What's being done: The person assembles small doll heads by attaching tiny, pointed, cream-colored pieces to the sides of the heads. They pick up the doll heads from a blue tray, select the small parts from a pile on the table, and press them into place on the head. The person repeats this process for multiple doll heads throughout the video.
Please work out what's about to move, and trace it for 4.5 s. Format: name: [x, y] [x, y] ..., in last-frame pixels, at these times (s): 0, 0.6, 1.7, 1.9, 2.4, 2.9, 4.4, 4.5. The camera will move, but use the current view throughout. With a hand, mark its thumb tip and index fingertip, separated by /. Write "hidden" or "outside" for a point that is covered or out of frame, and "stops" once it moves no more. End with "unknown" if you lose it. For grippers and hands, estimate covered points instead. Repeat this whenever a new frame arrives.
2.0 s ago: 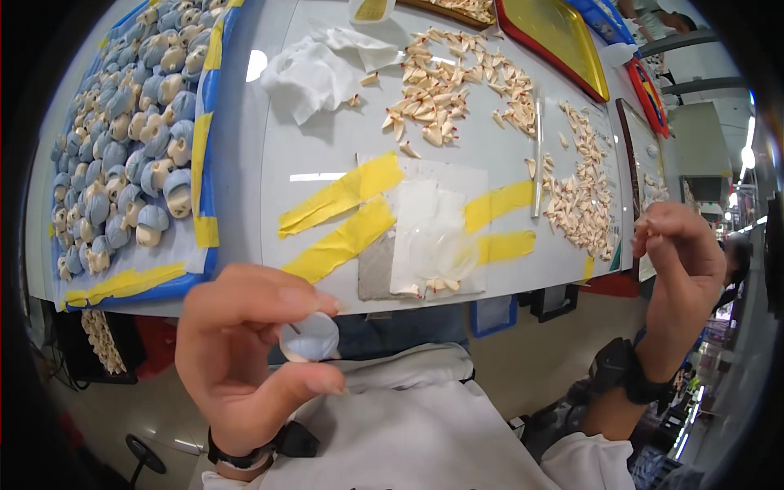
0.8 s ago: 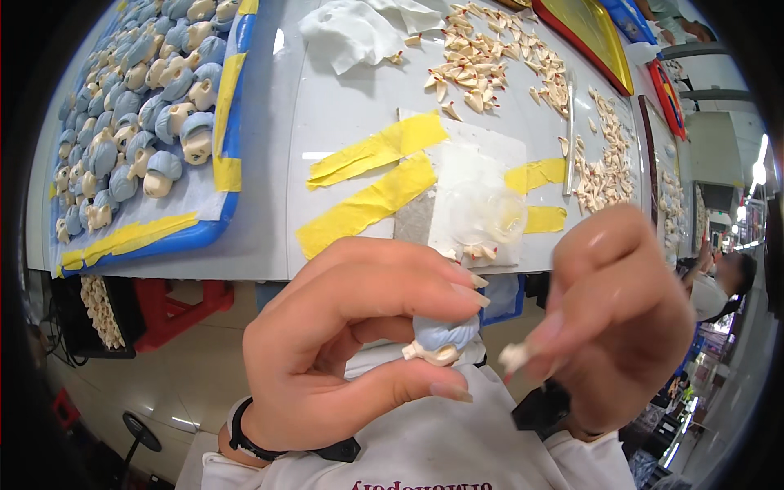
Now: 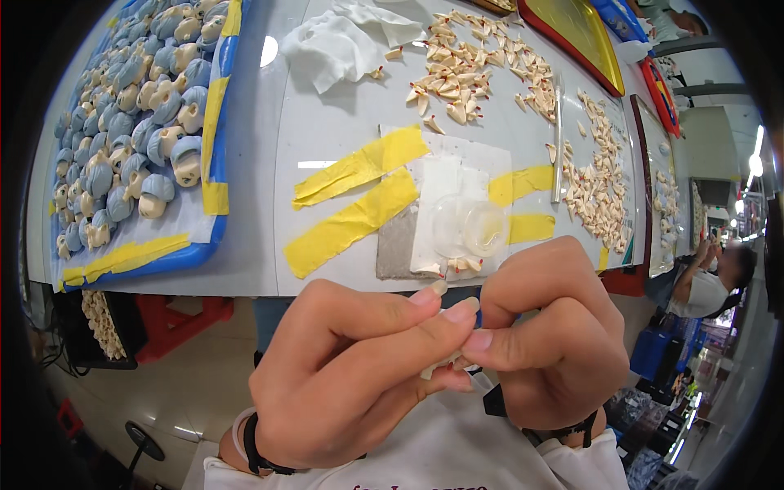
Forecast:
blue-haired doll head: [446, 361] [346, 319] [372, 331] [382, 330] [391, 352] [373, 339] [414, 351] [413, 351]
pointed cream ear piece: [461, 361] [353, 337] [342, 342] [354, 341] [348, 339] [341, 337] [381, 360] [380, 362]
pointed cream ear piece: hidden hidden [617, 200] [595, 225] [572, 242] [566, 210] [446, 350] [453, 353]
left hand: [466, 388]/[450, 322] [381, 364]/[347, 276] [423, 385]/[375, 287] [429, 380]/[380, 295] [415, 384]/[397, 320] [412, 391]/[381, 298] [450, 418]/[385, 312] [459, 419]/[392, 314]
right hand: [470, 331]/[488, 348] [563, 108]/[563, 92] [623, 217]/[632, 192] [591, 239]/[603, 216] [575, 256]/[589, 227] [570, 214]/[577, 197] [465, 365]/[495, 330] [475, 372]/[510, 321]

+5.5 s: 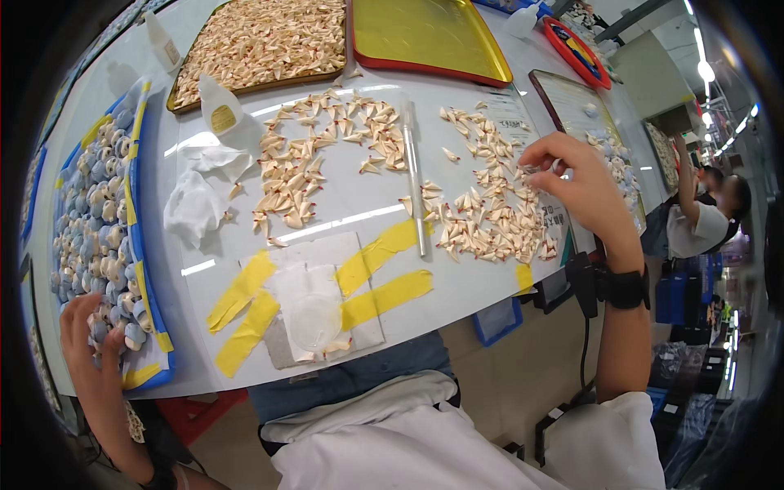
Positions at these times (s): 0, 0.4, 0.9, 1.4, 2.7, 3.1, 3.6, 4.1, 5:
blue-haired doll head: hidden hidden [177, 400] [235, 405] [265, 409] [271, 408] [292, 416] [333, 430] [261, 403]
pointed cream ear piece: hidden hidden hidden hidden [472, 278] [334, 319] [354, 379] [342, 434] [274, 411]
left hand: [106, 333]/[92, 303] [100, 326]/[98, 311] [193, 416]/[157, 379] [230, 415]/[221, 382] [273, 438]/[258, 380] [307, 437]/[265, 381] [312, 460]/[284, 390] [346, 442]/[317, 410] [290, 426]/[243, 382]
right hand: [541, 180]/[537, 164] [530, 167]/[534, 159] [536, 175]/[536, 163] [511, 180]/[509, 168] [471, 286]/[480, 270] [359, 311]/[346, 304] [350, 381]/[356, 367] [347, 422]/[353, 425] [398, 148]/[398, 137]

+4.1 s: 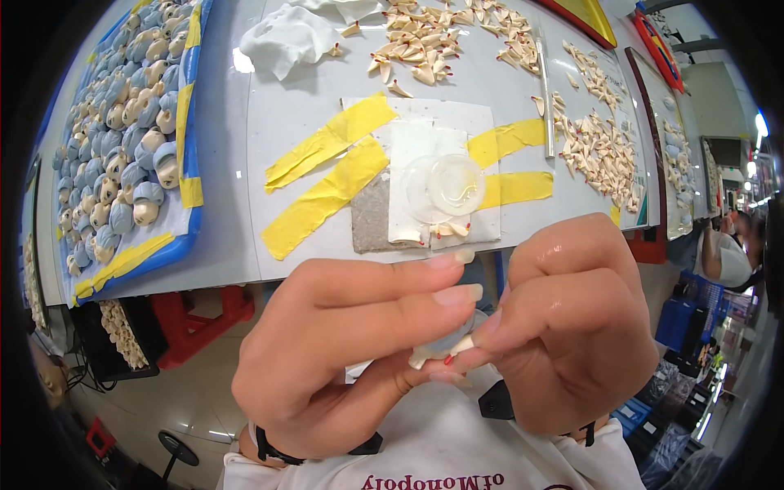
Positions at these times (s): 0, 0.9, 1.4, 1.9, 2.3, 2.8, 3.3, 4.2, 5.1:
blue-haired doll head: [443, 343] [334, 296] [327, 289] [324, 310] [340, 298] [347, 297] [338, 314] [398, 317] [692, 185]
pointed cream ear piece: [461, 349] [355, 309] [343, 303] [337, 327] [353, 312] [339, 303] hidden hidden hidden
pointed cream ear piece: hidden hidden [530, 156] [527, 161] [576, 190] [634, 234] [558, 163] [459, 321] hidden
left hand: [447, 365]/[438, 308] [366, 337]/[319, 256] [364, 339]/[305, 247] [366, 353]/[309, 273] [374, 339]/[324, 255] [392, 348]/[339, 263] [380, 369]/[348, 332] [442, 396]/[380, 266] [114, 225]/[80, 182]
right hand: [461, 334]/[498, 330] [536, 56]/[540, 45] [639, 189]/[638, 175] [550, 155]/[554, 137] [651, 227]/[647, 219] [625, 248]/[629, 216] [557, 171]/[580, 152] [445, 330]/[479, 309] [684, 191]/[683, 174]

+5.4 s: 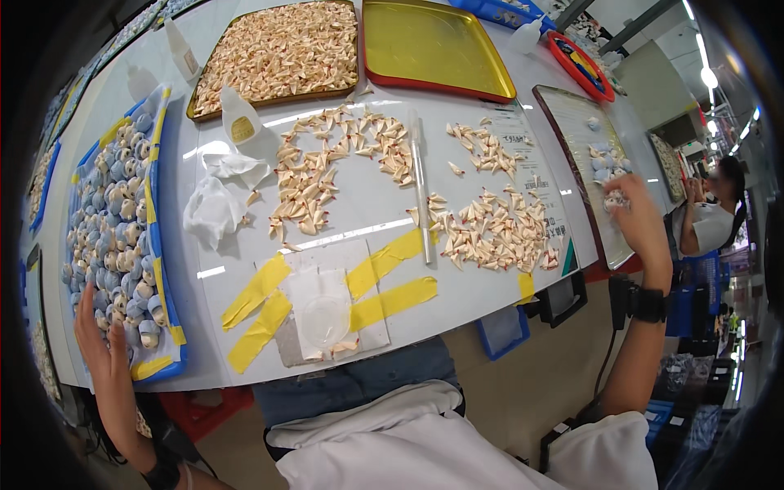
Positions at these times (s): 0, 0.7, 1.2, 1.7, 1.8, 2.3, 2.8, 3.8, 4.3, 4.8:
blue-haired doll head: hidden hidden [86, 298] [184, 387] [220, 399] [252, 394] [297, 399] [282, 401] [286, 407] [255, 404]
pointed cream ear piece: hidden hidden hidden hidden [416, 278] [352, 321] [352, 406] [294, 411] [297, 418] [264, 414]
left hand: [112, 318]/[89, 288] [102, 299]/[91, 282] [93, 304]/[83, 283] [195, 422]/[184, 383] [229, 419]/[216, 376] [267, 420]/[252, 365] [316, 435]/[291, 368] [319, 431]/[263, 387] [317, 427]/[271, 386] [294, 435]/[249, 381]
right hand: [613, 206]/[611, 190] [556, 187]/[558, 180] [585, 167]/[583, 169] [457, 268]/[455, 257] [430, 270]/[423, 261] [373, 316]/[362, 302] [341, 402]/[369, 387] [390, 290]/[388, 260] [373, 183]/[368, 173] [447, 251]/[440, 244]

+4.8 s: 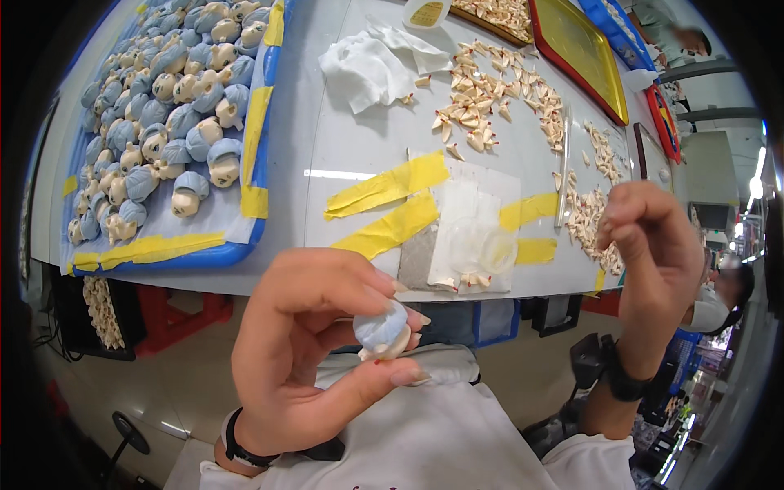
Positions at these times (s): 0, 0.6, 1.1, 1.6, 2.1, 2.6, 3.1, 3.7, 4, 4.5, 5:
blue-haired doll head: [382, 331] [417, 319] [446, 347] [488, 355] [663, 253] hidden hidden hidden hidden hidden hidden
blue-haired doll head: hidden hidden hidden hidden hidden hidden [136, 131] [275, 293] [379, 312] [420, 325] [467, 372]
pointed cream ear piece: [394, 348] [404, 348] [413, 347] hidden hidden hidden hidden hidden hidden hidden hidden
pointed cream ear piece: hidden [511, 249] [469, 348] [504, 350] hidden hidden hidden hidden hidden hidden hidden
pointed cream ear piece: hidden hidden hidden hidden hidden hidden hidden hidden [537, 255] [512, 263] [480, 378]
left hand: [435, 381]/[383, 296] [440, 400]/[422, 327] [484, 396]/[423, 291] [493, 396]/[485, 334] [109, 181]/[97, 144] [123, 197]/[115, 151] [124, 150]/[119, 125] [235, 345]/[259, 231] [414, 368]/[360, 256] [444, 406]/[405, 280] [464, 400]/[456, 346]
right hand: [615, 225]/[618, 216] [538, 252]/[544, 250] [465, 354]/[502, 341] [492, 401]/[541, 306] [661, 257]/[663, 242] [624, 215]/[627, 206] [647, 213]/[646, 211] [648, 237]/[657, 225] [559, 253]/[568, 235] [517, 263]/[536, 250] [487, 355]/[520, 362]

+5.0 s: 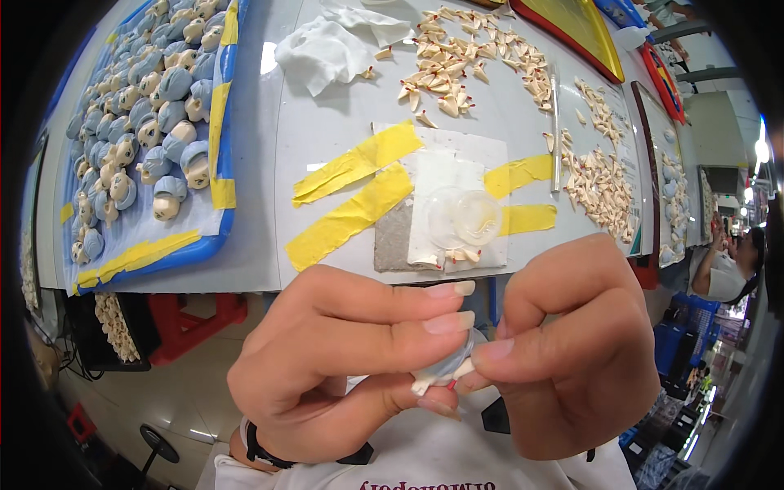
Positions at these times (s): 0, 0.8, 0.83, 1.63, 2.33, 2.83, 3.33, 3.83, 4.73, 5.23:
blue-haired doll head: [443, 364] [340, 290] [337, 293] [333, 326] [348, 337] [367, 336] [407, 333] [415, 347] [467, 344] [679, 222]
pointed cream ear piece: [462, 370] [342, 317] [336, 322] hidden hidden hidden [372, 334] [383, 355] hidden hidden
pointed cream ear piece: hidden hidden hidden hidden [593, 214] [499, 217] [473, 341] [444, 350] [487, 343] hidden
left hand: [446, 395]/[424, 336] [376, 339]/[317, 215] [381, 346]/[320, 220] [369, 407]/[320, 303] [375, 397]/[329, 308] [341, 372]/[351, 285] [425, 374]/[393, 273] [422, 408]/[389, 309] [456, 363]/[459, 333] [113, 216]/[99, 168]
right hand: [471, 342]/[505, 351] [562, 117]/[561, 106] [562, 115]/[562, 106] [626, 168]/[619, 141] [607, 216]/[597, 201] [538, 217]/[536, 214] [495, 321]/[514, 331] [456, 336]/[469, 344] [440, 422]/[479, 284] [677, 229]/[678, 210]

